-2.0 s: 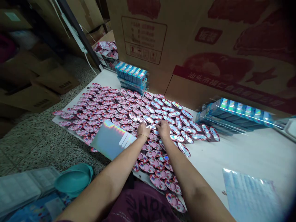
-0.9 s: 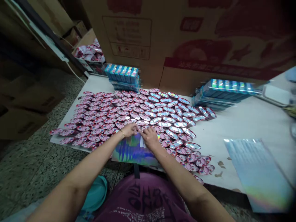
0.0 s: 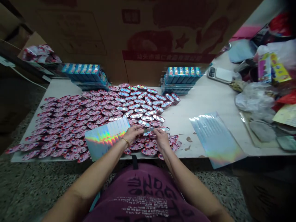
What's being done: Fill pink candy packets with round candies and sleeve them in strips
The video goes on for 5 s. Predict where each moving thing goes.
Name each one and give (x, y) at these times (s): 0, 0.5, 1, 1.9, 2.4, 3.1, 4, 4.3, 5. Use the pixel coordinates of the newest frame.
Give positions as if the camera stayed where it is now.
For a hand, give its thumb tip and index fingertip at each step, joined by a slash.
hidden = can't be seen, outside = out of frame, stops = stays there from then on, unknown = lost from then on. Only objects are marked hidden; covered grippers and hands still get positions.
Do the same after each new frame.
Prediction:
holographic sticker sheet: (107, 139) (107, 139) (109, 137) (113, 145) (120, 144) (118, 142) stops
holographic sticker strip: (148, 129) (157, 123) (156, 124) (156, 124) (156, 124) (156, 124) hidden hidden hidden
holographic sticker strip: hidden hidden hidden hidden hidden (125, 140) (160, 138) (161, 138) (157, 136)
left hand: (144, 130)/(144, 128) (152, 122)/(152, 118) (139, 120)/(140, 116) (105, 131)/(105, 132) (117, 129)/(117, 128) (116, 127)/(117, 125) (158, 137)/(156, 137) (159, 139)/(157, 137) (151, 136)/(151, 136)
right hand: (154, 129)/(154, 130) (164, 123)/(163, 124) (163, 125)/(160, 122) (109, 133)/(107, 132) (124, 132)/(121, 128) (133, 139)/(132, 141) (166, 139)/(166, 140) (168, 139)/(167, 140) (162, 134)/(162, 135)

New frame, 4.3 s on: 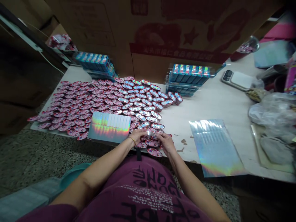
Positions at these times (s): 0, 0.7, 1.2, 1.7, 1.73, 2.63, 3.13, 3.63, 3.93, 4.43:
holographic sticker sheet: (110, 128) (110, 128) (111, 128) (112, 131) (113, 131) (116, 133) (113, 132) stops
holographic sticker strip: hidden hidden hidden hidden hidden (108, 127) (140, 138) (157, 135) stops
left hand: (149, 133)/(148, 132) (144, 129)/(144, 130) (102, 123)/(97, 118) (98, 119)/(97, 114) (99, 120)/(98, 115) (100, 120)/(98, 115) (137, 138)/(135, 140) (155, 136)/(153, 139) stops
right hand: (157, 135)/(157, 136) (155, 130)/(155, 131) (149, 136)/(143, 131) (106, 117)/(106, 114) (106, 118)/(106, 115) (112, 126)/(113, 128) (145, 138)/(146, 138) (164, 133)/(164, 135) stops

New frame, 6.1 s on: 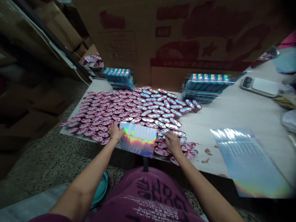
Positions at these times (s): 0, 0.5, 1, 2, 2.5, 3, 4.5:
holographic sticker sheet: hidden (139, 144) (137, 143) (122, 130) (122, 130) (122, 130) (125, 134)
right hand: (165, 136)/(161, 134) (133, 128)/(135, 124) (138, 131)/(137, 129) (156, 131)/(157, 132) (157, 125)/(157, 127) (158, 125)/(159, 125) (131, 125)/(131, 126)

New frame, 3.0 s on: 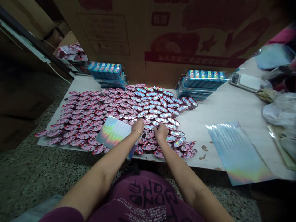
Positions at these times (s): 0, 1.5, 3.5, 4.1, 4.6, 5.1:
holographic sticker sheet: (117, 135) (121, 140) stops
holographic sticker strip: hidden (121, 131) (118, 147) (125, 125) (139, 117) (143, 120)
left hand: (143, 124)/(143, 122) (114, 121)/(116, 119) (112, 151)/(112, 152) (120, 124)/(121, 124) (134, 115)/(134, 116) (138, 118)/(138, 119)
right hand: (156, 127)/(157, 127) (128, 132)/(128, 132) unknown

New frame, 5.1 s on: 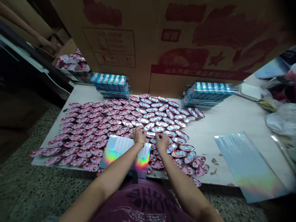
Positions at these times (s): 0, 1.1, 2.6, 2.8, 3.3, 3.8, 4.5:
holographic sticker sheet: (125, 155) (128, 157) (136, 153) (136, 153) (136, 153) (136, 153) (140, 151)
holographic sticker strip: hidden hidden (127, 136) (131, 133) (135, 124) (137, 123) hidden
left hand: (146, 132)/(146, 133) (116, 144)/(115, 137) (119, 135)/(123, 135) (128, 135)/(128, 134) (133, 123)/(132, 122) (134, 121)/(135, 118) (118, 140)/(117, 141)
right hand: (157, 134)/(157, 136) (148, 138)/(145, 134) (133, 134)/(133, 135) (135, 132)/(136, 132) (142, 125)/(142, 125) (142, 125)/(142, 126) (119, 140)/(118, 136)

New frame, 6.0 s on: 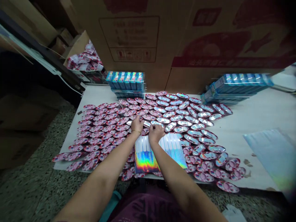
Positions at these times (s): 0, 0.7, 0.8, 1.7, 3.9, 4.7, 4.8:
holographic sticker sheet: (158, 153) (158, 153) (157, 154) (184, 162) (145, 189) (188, 183) (191, 185)
left hand: (143, 121)/(142, 116) (135, 146)/(131, 139) (138, 152)/(134, 140) (154, 170)/(153, 146) (139, 167)/(140, 159) (207, 166)/(197, 169) (209, 167)/(199, 170)
right hand: (153, 126)/(152, 127) (180, 149)/(182, 149) (179, 154)/(181, 154) (227, 167)/(227, 155) (174, 185)/(172, 188) (213, 173)/(206, 166) (215, 174)/(208, 168)

